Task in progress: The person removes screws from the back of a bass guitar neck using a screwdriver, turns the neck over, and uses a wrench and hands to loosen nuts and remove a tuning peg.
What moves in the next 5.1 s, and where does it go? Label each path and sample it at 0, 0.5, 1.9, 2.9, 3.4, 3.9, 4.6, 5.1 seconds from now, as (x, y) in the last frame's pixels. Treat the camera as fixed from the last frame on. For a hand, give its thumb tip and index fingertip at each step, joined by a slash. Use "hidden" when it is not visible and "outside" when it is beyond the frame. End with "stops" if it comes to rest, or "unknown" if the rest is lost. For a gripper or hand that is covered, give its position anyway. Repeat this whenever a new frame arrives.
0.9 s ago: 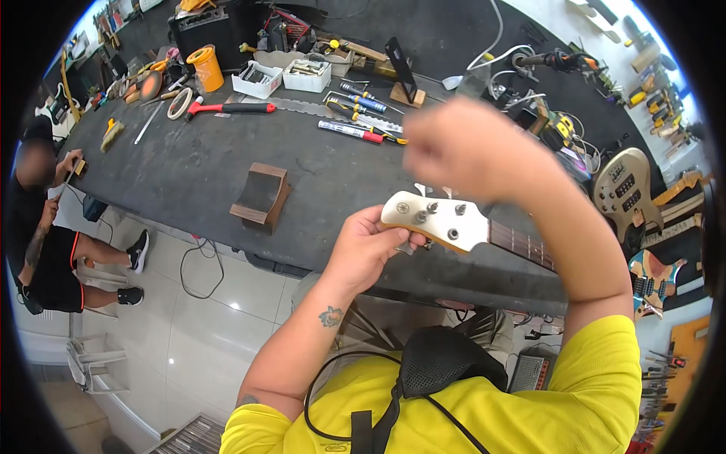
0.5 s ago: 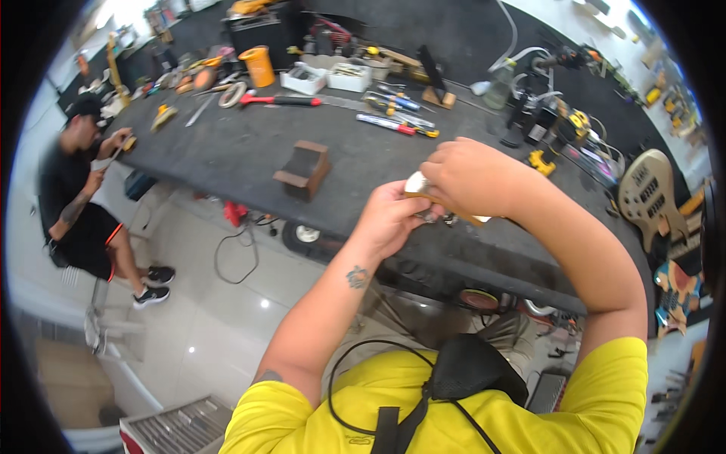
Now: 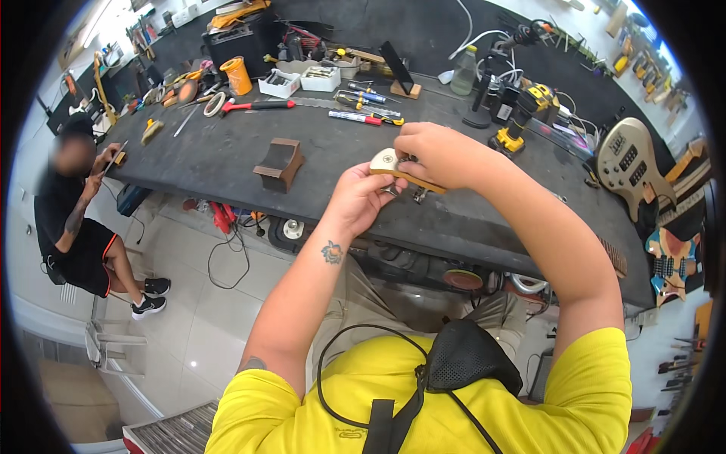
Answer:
wooden bass guitar neck: (429, 184) (552, 221) (550, 215) (512, 200) stops
metal tuning peg: (392, 190) (397, 191) (361, 174) (355, 173) (397, 205) (396, 212) (401, 213) (397, 222)
small metal bushing nut: (408, 166) (408, 166) (405, 163) (449, 172) (418, 205) (411, 211) (416, 212) hidden
left hand: (392, 172)/(399, 161) (395, 173)/(401, 162) (363, 173)/(385, 161) (357, 178)/(364, 169) (399, 207)/(398, 189) (398, 216)/(396, 198) (402, 217)/(400, 198) (396, 227)/(395, 206)
right hand: (409, 163)/(406, 154) (429, 187)/(412, 141) (413, 171)/(402, 152) (455, 176)/(451, 165) (431, 208)/(425, 195) (429, 219)/(419, 206) (416, 206)/(425, 210) (406, 226)/(416, 226)

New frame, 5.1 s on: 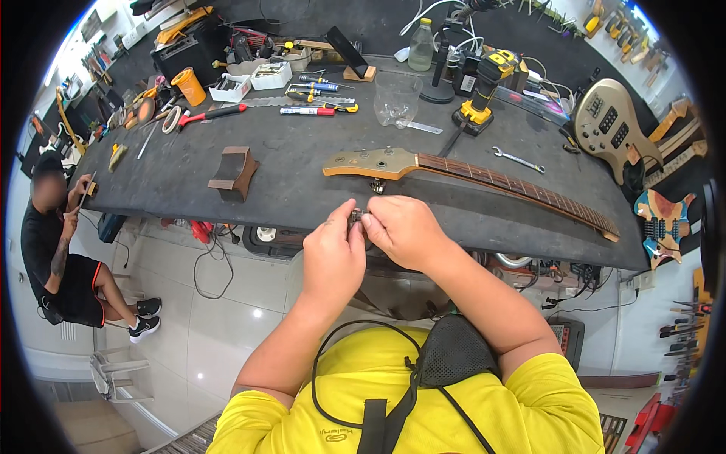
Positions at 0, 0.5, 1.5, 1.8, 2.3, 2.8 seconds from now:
metal tuning peg: (355, 216) (352, 214) (356, 204) (352, 201) (353, 201) (320, 172)
left hand: (354, 221)/(351, 198) (347, 221)/(344, 198) (352, 211)/(348, 186) (351, 208)/(347, 183) (345, 206)/(345, 180) (315, 178)/(313, 157)
right hand: (365, 219)/(377, 216) (361, 218)/(368, 209) (357, 205)/(360, 214) (360, 189)/(371, 207) (355, 192)/(364, 208) (368, 193)/(374, 208)

